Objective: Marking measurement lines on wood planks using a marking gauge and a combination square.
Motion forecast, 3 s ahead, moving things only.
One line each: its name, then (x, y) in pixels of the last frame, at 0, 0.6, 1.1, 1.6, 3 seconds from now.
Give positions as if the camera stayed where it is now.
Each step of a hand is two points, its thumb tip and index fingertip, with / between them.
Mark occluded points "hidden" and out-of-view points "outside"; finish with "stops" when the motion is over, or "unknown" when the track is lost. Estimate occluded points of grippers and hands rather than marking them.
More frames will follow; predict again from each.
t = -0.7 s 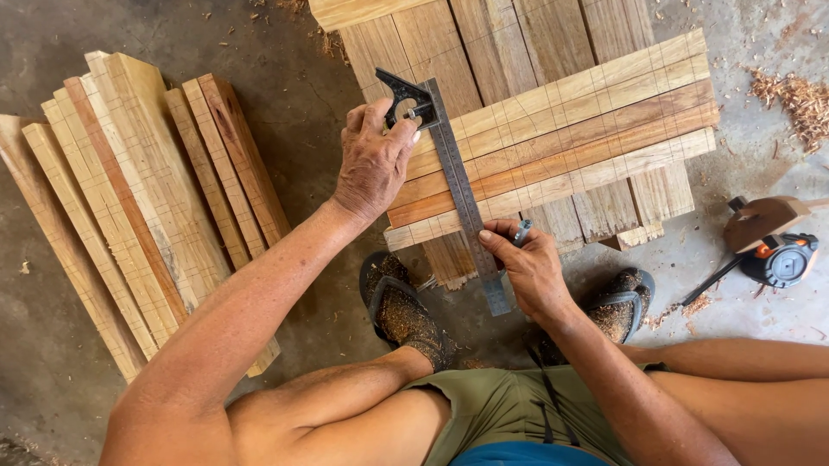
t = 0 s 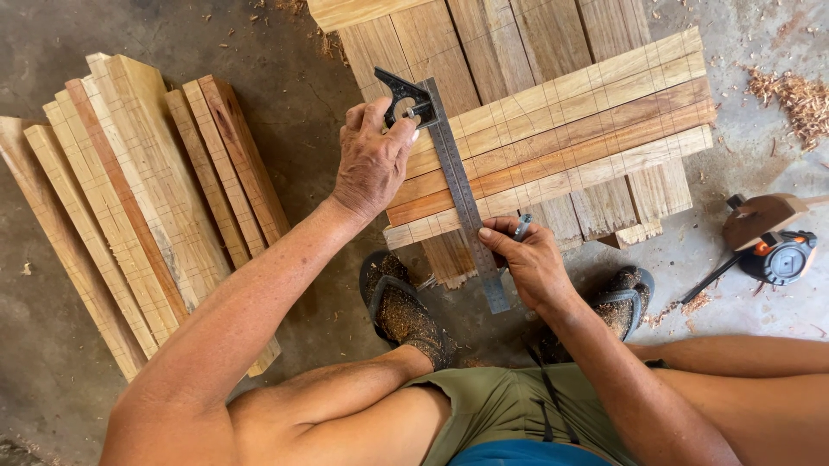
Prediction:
combination square with black head and steel ruler: (448, 162) (448, 163) (446, 165) (448, 162) (336, 93)
gray metal pen: (522, 228) (544, 224) (478, 144) (512, 214) (510, 93)
left hand: (412, 139)/(412, 130) (447, 165)/(410, 125) (446, 164)/(409, 119) (449, 162)/(410, 124) (389, 68)/(408, 72)
right hand: (485, 234)/(479, 230) (543, 201)/(522, 200) (463, 139)/(454, 129) (495, 217)/(485, 202) (457, 91)/(450, 80)

